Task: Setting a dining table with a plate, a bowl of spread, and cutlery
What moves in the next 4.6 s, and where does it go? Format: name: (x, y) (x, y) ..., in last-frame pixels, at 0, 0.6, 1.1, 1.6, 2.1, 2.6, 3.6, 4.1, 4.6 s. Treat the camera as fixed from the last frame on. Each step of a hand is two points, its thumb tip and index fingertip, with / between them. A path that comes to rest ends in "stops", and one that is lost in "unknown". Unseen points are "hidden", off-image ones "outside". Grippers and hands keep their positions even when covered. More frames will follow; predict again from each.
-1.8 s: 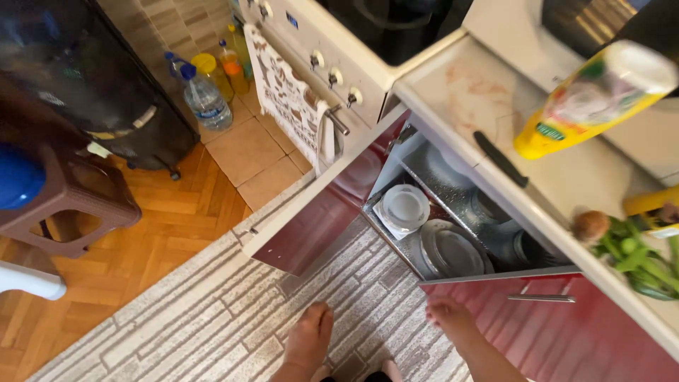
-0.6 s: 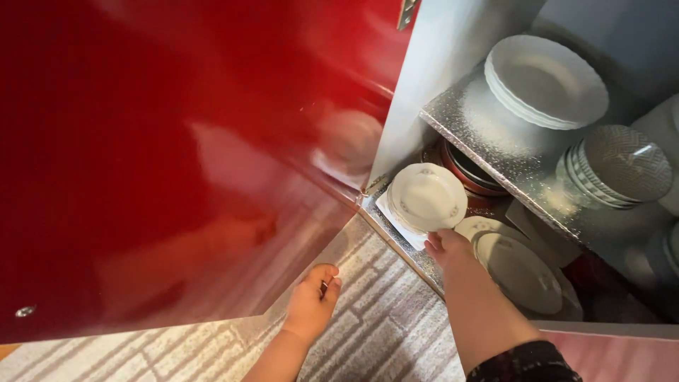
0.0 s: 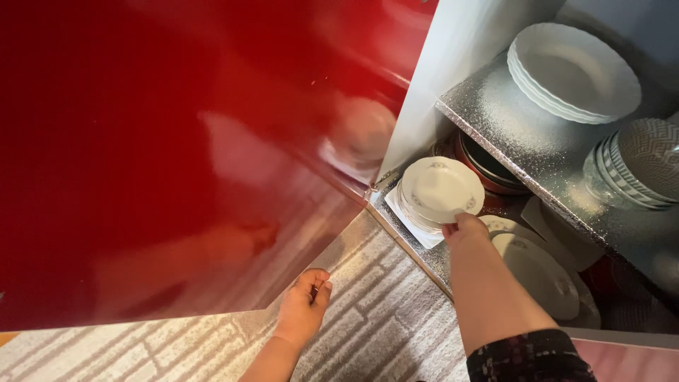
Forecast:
white floral plate: (442, 190) (439, 212) (393, 275) (368, 280) (365, 282) (368, 286) (368, 297) stops
white floral plate: hidden hidden (433, 195) (433, 195) (433, 195) (434, 191) (386, 263) (375, 277) (367, 284)
left hand: (326, 287)/(327, 282) (346, 274)/(355, 276) (327, 257)/(364, 253) (318, 261)/(335, 271) (316, 263)/(331, 268) (317, 265)/(334, 268) (317, 258)/(333, 272) (313, 257)/(338, 271) (312, 257)/(339, 270)
right hand: (455, 216)/(460, 217) (469, 242)/(475, 230) (444, 266)/(435, 245) (428, 247)/(429, 239) (459, 231)/(456, 228) (454, 215)/(455, 217) (442, 260)/(436, 241) (433, 264)/(424, 247) (430, 266)/(416, 246)

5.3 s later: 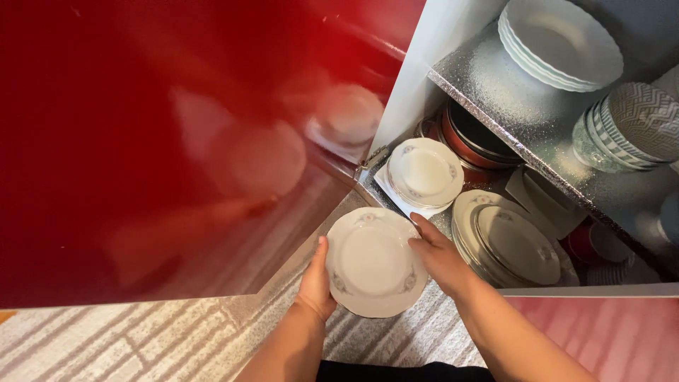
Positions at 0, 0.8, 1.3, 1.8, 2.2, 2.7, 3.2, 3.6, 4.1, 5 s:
white floral plate: (377, 261) (368, 270) (367, 271) (372, 267) (370, 266) (373, 268) (370, 269) hidden hidden hidden
white floral plate: (425, 172) (425, 172) (424, 172) (423, 177) (398, 236) (379, 252) (370, 257) (368, 259) (368, 262) (359, 265)
left hand: (321, 239)/(349, 241) (312, 247)/(335, 249) (313, 246)/(338, 251) (318, 238)/(338, 250) (313, 233)/(341, 242) (315, 232)/(348, 241) (316, 232)/(349, 239) (329, 235)/(351, 240) (328, 250)/(343, 251) (317, 245)/(341, 249)
right hand: (413, 241)/(413, 216) (442, 213)/(441, 209) (437, 197)/(441, 196) (455, 201)/(457, 193) (443, 219)/(438, 205) (425, 230)/(414, 213) (418, 232)/(408, 217) (403, 232)/(404, 214) (440, 212)/(438, 210) (444, 202)/(449, 197)

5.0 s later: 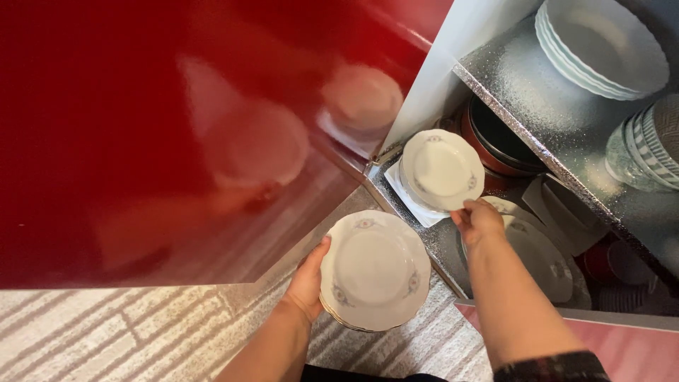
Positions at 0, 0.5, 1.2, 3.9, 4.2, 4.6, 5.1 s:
white floral plate: (442, 170) (410, 227) (390, 255) hidden hidden hidden hidden
right hand: (464, 204)/(469, 200) (463, 225)/(462, 210) (442, 238)/(435, 224) unknown

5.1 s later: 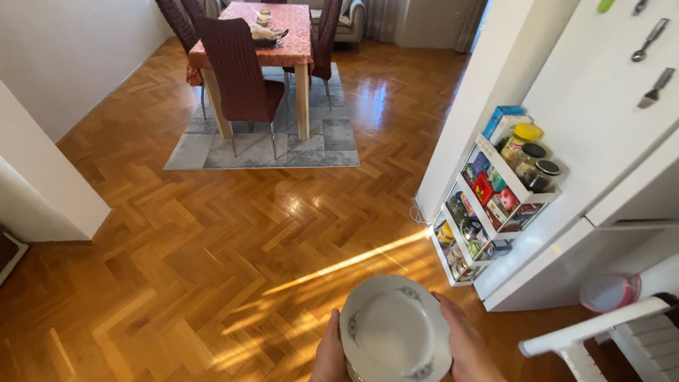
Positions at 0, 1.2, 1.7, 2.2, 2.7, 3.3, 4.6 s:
white floral plate: (395, 331) (348, 93) (333, 68) (326, 46) (332, 29) (313, 19) (292, 21)
left hand: (336, 307)/(358, 314) (316, 94)/(336, 96) (303, 72)/(316, 73) (302, 45)/(313, 48) (312, 33)/(319, 36) (298, 13)/(301, 21) (282, 21)/(280, 34)
right hand: (446, 301)/(435, 290) (372, 86)/(369, 89) (352, 63)/(348, 65) (346, 47)/(343, 50) (346, 27)/(344, 30) (326, 22)/(323, 25) (294, 19)/(291, 23)

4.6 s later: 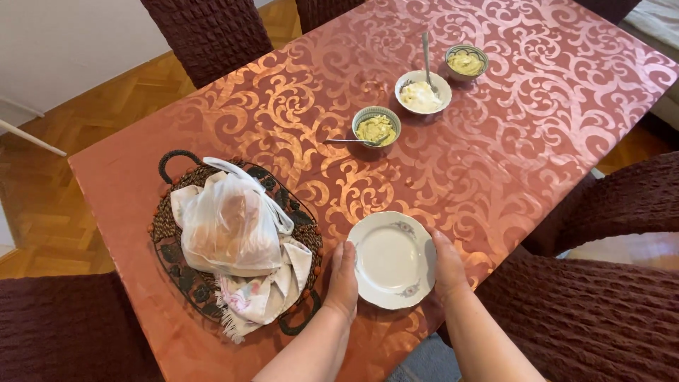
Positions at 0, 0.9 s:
left hand: (344, 244)/(342, 241) (358, 278)/(340, 264)
right hand: (436, 232)/(420, 226) (452, 245)/(446, 236)

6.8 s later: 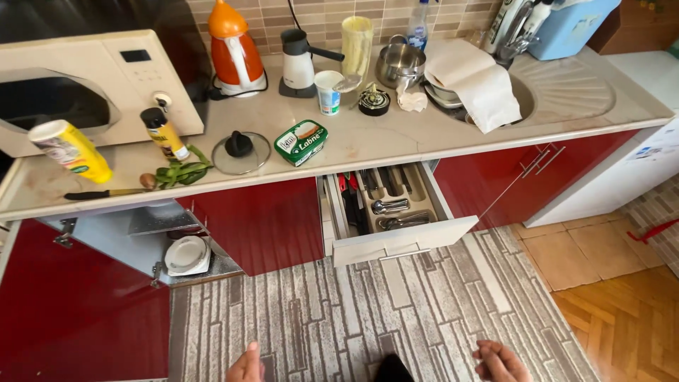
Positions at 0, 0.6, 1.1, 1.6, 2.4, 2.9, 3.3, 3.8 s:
metal spoon: hidden hidden hidden hidden (412, 194) (387, 233) (368, 261) (357, 263)
left hand: (252, 343)/(262, 374) (307, 310)/(307, 311) unknown
right hand: (483, 348)/(477, 342) (423, 190)/(420, 192) (404, 189)/(402, 192) (400, 188)/(401, 191) (409, 195)/(412, 195) (391, 251)/(390, 250) (374, 278)/(377, 280) (408, 212)/(406, 213)

